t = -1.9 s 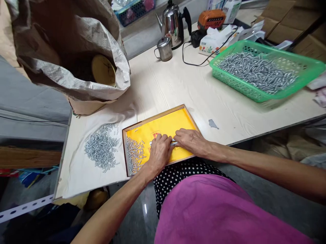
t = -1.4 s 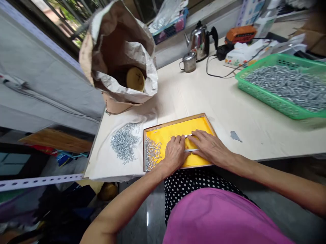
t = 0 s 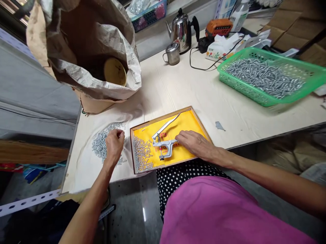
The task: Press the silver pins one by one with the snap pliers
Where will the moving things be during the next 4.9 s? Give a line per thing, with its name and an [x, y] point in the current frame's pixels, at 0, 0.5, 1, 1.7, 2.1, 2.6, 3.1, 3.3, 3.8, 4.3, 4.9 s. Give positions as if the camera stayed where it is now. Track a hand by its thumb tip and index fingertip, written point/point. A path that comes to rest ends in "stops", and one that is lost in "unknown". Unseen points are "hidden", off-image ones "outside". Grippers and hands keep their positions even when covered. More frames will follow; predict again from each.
silver snap pliers: [165, 141] [165, 136] [176, 138] [177, 138] [176, 137] [177, 140] [177, 140] [176, 141] [177, 142] [185, 139] [177, 136]
small silver pin: [120, 134] [152, 144] [171, 146] [173, 149] [174, 149] [174, 150] hidden hidden hidden hidden hidden
left hand: [123, 134]/[124, 133] [154, 146]/[152, 146] [174, 145]/[170, 149] [180, 149]/[171, 154] [181, 149]/[171, 154] [180, 149]/[172, 155] [169, 149]/[165, 157] [155, 151]/[152, 159] [158, 154]/[158, 155] [188, 142]/[184, 126] [180, 137]/[177, 137]
right hand: [179, 142]/[179, 144] [178, 137]/[177, 139] [188, 137]/[189, 139] [189, 137]/[188, 140] [188, 140]/[187, 141] [187, 144]/[182, 126] [188, 140]/[187, 132] [188, 141]/[187, 132] [187, 141]/[186, 132] [189, 143]/[185, 129] [181, 133]/[181, 134]

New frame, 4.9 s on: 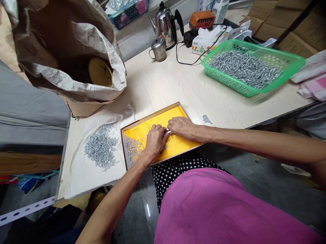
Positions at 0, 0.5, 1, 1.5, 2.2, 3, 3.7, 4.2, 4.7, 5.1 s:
silver snap pliers: [167, 133] [159, 136] [157, 138] [156, 140] [156, 139] [157, 138] [157, 139] [158, 140] [158, 140] [166, 136]
left hand: [169, 134]/[167, 134] [154, 136]/[151, 139] [153, 148]/[152, 153] [140, 148]/[138, 155] [109, 136]/[112, 137] [157, 147]/[153, 153] [160, 149]/[155, 156] [160, 149]/[155, 156] [157, 147]/[154, 149] [167, 139]/[164, 129]
right hand: [170, 130]/[170, 130] [171, 137]/[169, 131] [168, 136]/[169, 138] [167, 136]/[169, 140] [166, 136]/[169, 139] [166, 136]/[167, 137] [166, 137]/[167, 138] [165, 140]/[161, 125] [167, 139]/[166, 128] [167, 139]/[167, 131]

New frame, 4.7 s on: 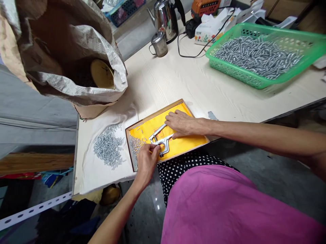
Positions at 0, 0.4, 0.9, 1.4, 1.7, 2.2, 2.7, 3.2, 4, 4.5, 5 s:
silver snap pliers: [162, 138] [170, 134] [171, 136] [164, 139] stops
small silver pin: hidden hidden hidden hidden hidden hidden hidden [150, 143] [159, 149] stops
left hand: [161, 146]/[158, 147] [171, 138]/[167, 127] [172, 137]/[170, 134] [161, 148]/[156, 156] [161, 151]/[153, 159] [122, 139]/[124, 140] [121, 140]/[123, 141] [149, 142]/[148, 145] [162, 146]/[158, 153] [162, 149]/[158, 155] [163, 151]/[160, 157]
right hand: [171, 137]/[170, 126] [171, 137]/[171, 129] [172, 135]/[173, 134] [178, 140]/[175, 136] [178, 137]/[180, 140] [179, 138]/[180, 141] [178, 138]/[180, 141] [179, 137]/[179, 139] [181, 137]/[179, 139] [180, 136]/[179, 139] [171, 134]/[172, 135]

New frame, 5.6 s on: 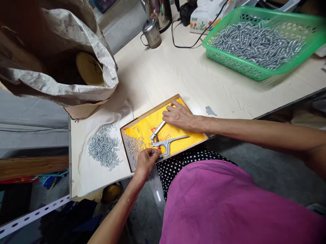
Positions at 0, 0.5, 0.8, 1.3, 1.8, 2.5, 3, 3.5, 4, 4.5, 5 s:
silver snap pliers: [163, 139] [164, 140] [163, 140] [170, 134] [168, 135] [159, 139] [160, 135] stops
small silver pin: hidden hidden hidden hidden hidden hidden hidden hidden [148, 142] [156, 145] [157, 148]
left hand: [161, 151]/[158, 158] [162, 150]/[158, 158] [161, 149]/[158, 154] [172, 138]/[168, 126] [170, 137]/[166, 131] [160, 150]/[156, 158] [131, 146]/[131, 147] [116, 144]/[119, 144] [148, 143]/[147, 145] [158, 143]/[155, 147] [161, 147]/[157, 152]
right hand: [166, 119]/[166, 121] [175, 142]/[164, 125] [175, 141]/[164, 127] [171, 137]/[168, 126] [169, 136]/[169, 129] [171, 137]/[170, 139] [173, 133]/[174, 135] [172, 131]/[172, 134] [171, 132]/[170, 134] stops

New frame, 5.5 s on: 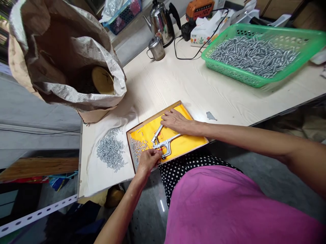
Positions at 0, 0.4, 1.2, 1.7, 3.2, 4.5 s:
silver snap pliers: [164, 140] [165, 141] [166, 141] [173, 138] [163, 143] [164, 142]
left hand: [165, 151]/[161, 156] [164, 152]/[162, 158] [167, 148]/[162, 141] [174, 142]/[172, 138] [122, 148]/[124, 147] [156, 154]/[158, 155]
right hand: [164, 124]/[164, 125] [168, 133]/[166, 125] [174, 142]/[174, 132] [176, 138]/[176, 138] stops

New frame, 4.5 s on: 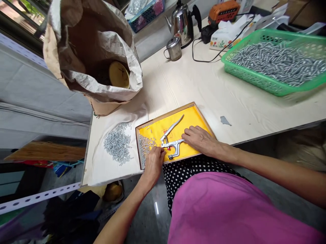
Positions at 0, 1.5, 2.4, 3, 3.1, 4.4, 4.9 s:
silver snap pliers: [173, 141] [173, 141] [175, 142] [184, 138] [184, 138] [166, 133] [176, 139]
small silver pin: [165, 150] [170, 153] [171, 153] hidden hidden hidden hidden
left hand: [164, 152]/[165, 153] [175, 151]/[170, 158] [176, 151]/[171, 157] [185, 143]/[183, 129] [185, 142]/[183, 130] [176, 145]/[175, 145] [131, 140]/[133, 140]
right hand: [186, 139]/[186, 141] [180, 138]/[173, 124] [185, 142]/[175, 129] [186, 144]/[183, 127] [186, 143]/[186, 129] [176, 120]/[177, 121] [186, 121]/[186, 123]

